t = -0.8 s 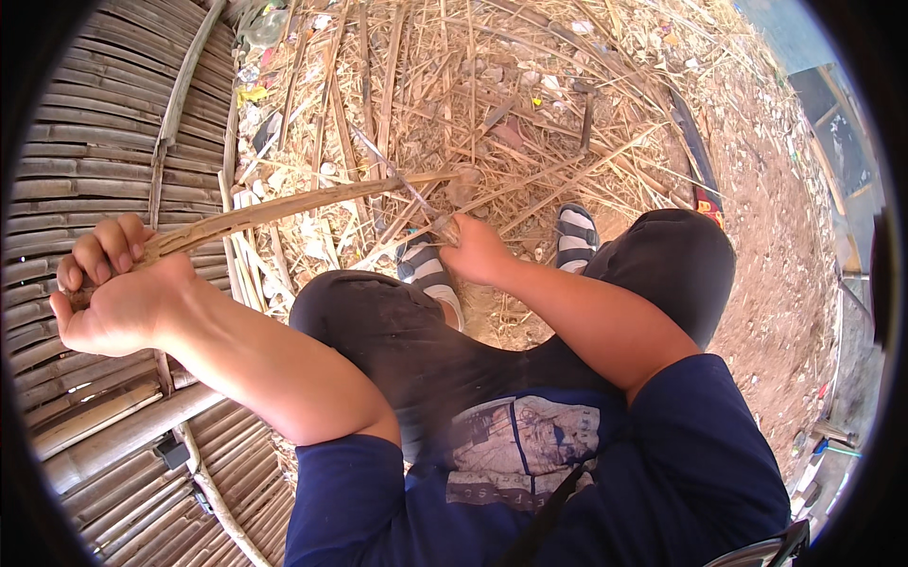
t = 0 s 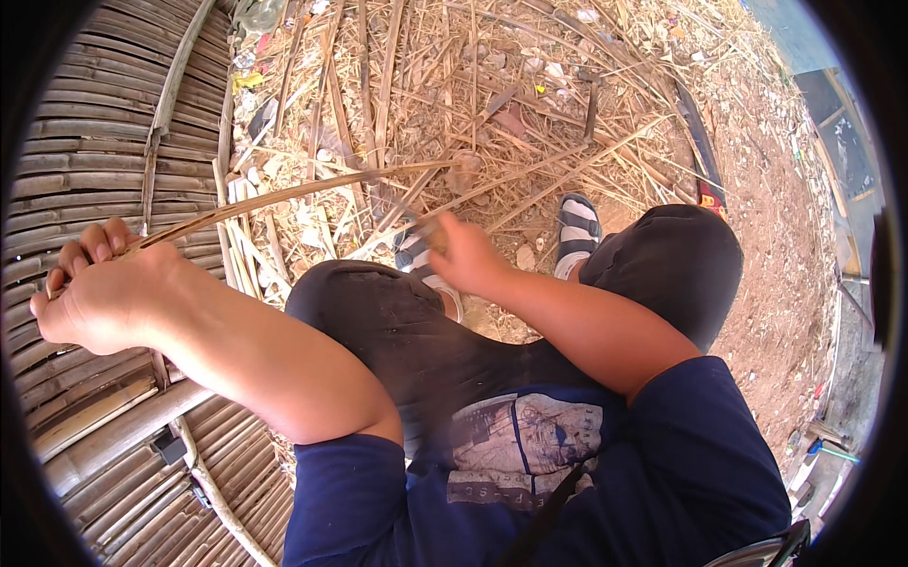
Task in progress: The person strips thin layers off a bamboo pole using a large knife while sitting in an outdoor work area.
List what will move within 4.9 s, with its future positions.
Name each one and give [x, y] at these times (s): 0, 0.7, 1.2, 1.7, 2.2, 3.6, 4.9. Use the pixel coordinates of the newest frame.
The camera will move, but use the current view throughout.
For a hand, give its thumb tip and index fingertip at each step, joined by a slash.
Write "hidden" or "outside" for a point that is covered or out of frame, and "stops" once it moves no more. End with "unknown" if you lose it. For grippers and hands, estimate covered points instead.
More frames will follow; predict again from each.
long bamboo strip: [253, 204] [256, 201] [255, 198] [255, 196] [261, 198] [272, 214] [270, 220]
large knife with wooden handle: [394, 196] [409, 179] [426, 184] [438, 175] [445, 182] [395, 189] [448, 185]
left hand: [50, 297]/[71, 278] [53, 290]/[73, 274] [51, 284]/[69, 267] [45, 278]/[62, 268] [50, 277]/[62, 271] [68, 295]/[79, 288] [53, 334]/[73, 336]
right hand: [430, 255]/[435, 230] [443, 244]/[447, 223] [454, 242]/[458, 225] [466, 236]/[472, 221] [469, 242]/[479, 230] [452, 252]/[455, 232] [463, 233]/[466, 220]

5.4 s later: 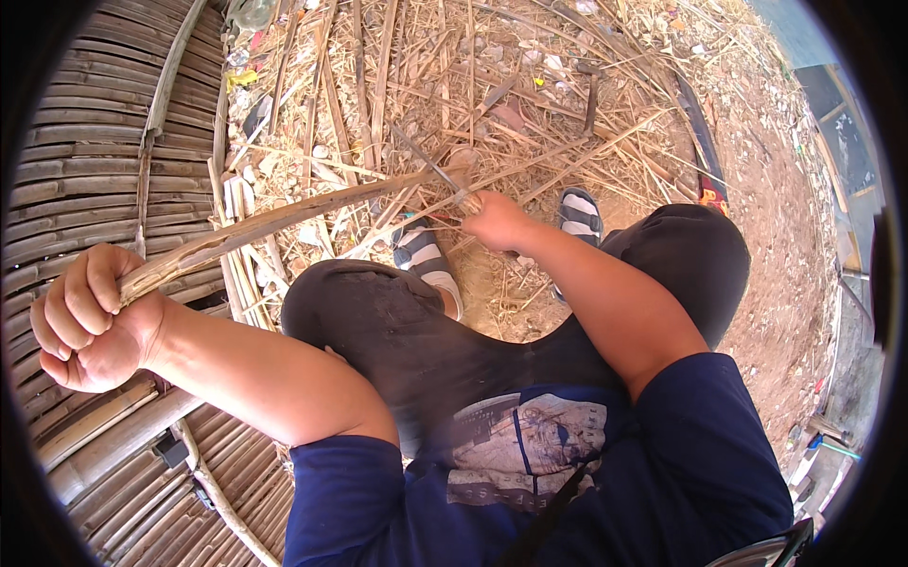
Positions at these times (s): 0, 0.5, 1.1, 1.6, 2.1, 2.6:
long bamboo strip: [261, 225] [259, 229] [263, 225] [264, 223] [266, 213] [270, 204]
large knife with wooden handle: [438, 170] [399, 166] [444, 171] [450, 174] [416, 184] [394, 171]
left hand: [50, 355]/[70, 353] [51, 367]/[72, 363] [49, 361]/[70, 358] [47, 354]/[67, 354] [42, 336]/[57, 341] [35, 343]/[52, 349]
right hand: [461, 227]/[464, 214] [449, 230]/[447, 220] [467, 228]/[475, 218] [469, 231]/[472, 222] [444, 249]/[451, 234] [433, 241]/[437, 225]

